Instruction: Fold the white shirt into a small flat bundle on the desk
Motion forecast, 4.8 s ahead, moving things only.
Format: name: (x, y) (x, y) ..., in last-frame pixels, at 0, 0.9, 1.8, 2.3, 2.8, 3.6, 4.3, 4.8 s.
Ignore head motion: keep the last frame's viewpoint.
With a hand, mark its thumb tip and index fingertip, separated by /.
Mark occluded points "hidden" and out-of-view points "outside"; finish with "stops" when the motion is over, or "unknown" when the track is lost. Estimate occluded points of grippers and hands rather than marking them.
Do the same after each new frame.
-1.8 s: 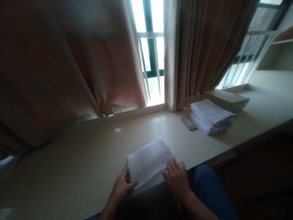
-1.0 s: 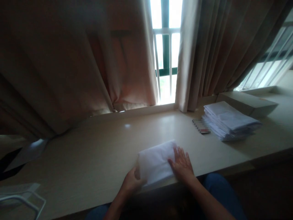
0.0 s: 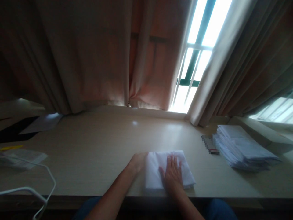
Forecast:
left hand: (151, 152)/(150, 157) (153, 160)/(145, 148) (160, 165)/(160, 154) (156, 167)/(156, 155) (157, 166)/(157, 152) (158, 166)/(158, 155) (161, 167)/(158, 155) (161, 162)/(159, 154)
right hand: (161, 168)/(169, 157) (161, 167)/(169, 157) (163, 165)/(170, 156) (156, 159)/(159, 151) (142, 158)/(149, 148) (159, 159)/(164, 151) (176, 159)/(182, 152) (176, 171)/(189, 165)

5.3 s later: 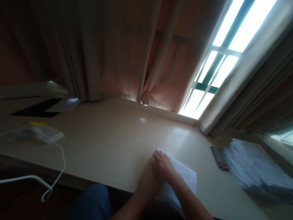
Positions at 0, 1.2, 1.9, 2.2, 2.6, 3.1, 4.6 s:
white folded shirt: (175, 180) (173, 180) (170, 178) (170, 176) (172, 177) (173, 177) (172, 174)
left hand: (163, 172)/(163, 157) (152, 191)/(151, 173) (153, 194)/(151, 175) (153, 194)/(152, 175) (154, 193)/(155, 175) stops
right hand: (155, 159)/(155, 152) (148, 159)/(155, 149) (155, 144)/(161, 139) (155, 144)/(160, 138) (147, 157)/(153, 148) (145, 160)/(153, 152) (178, 167)/(185, 160)

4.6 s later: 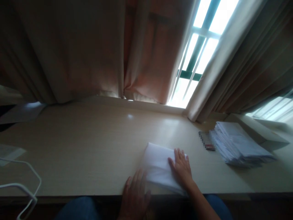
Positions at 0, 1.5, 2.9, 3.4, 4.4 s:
white folded shirt: (164, 167) (157, 175) (160, 164) (158, 163) (159, 156)
left hand: (147, 189)/(147, 174) (130, 200)/(146, 190) (147, 161)/(151, 150) (151, 157)/(152, 147) (156, 150)/(155, 141)
right hand: (170, 159)/(176, 150) (183, 198)/(175, 187) (147, 160)/(149, 149) (155, 156)/(159, 147) (163, 147)/(170, 140)

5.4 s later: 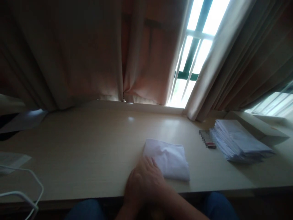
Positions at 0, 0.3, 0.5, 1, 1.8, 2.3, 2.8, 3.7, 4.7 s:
left hand: (146, 176)/(148, 164) (147, 176)/(148, 161) (147, 176)/(146, 162) (147, 178)/(147, 164) (151, 169)/(153, 155) (153, 166)/(153, 154) (157, 160)/(157, 150) (155, 170)/(153, 153) (146, 142)/(145, 150)
right hand: (139, 175)/(140, 160) (135, 169)/(141, 154) (138, 158)/(145, 148) (139, 144)/(146, 137) (146, 160)/(147, 150) (165, 164)/(167, 151) (174, 156)/(176, 145) (172, 171)/(173, 155) (184, 139)/(185, 136)

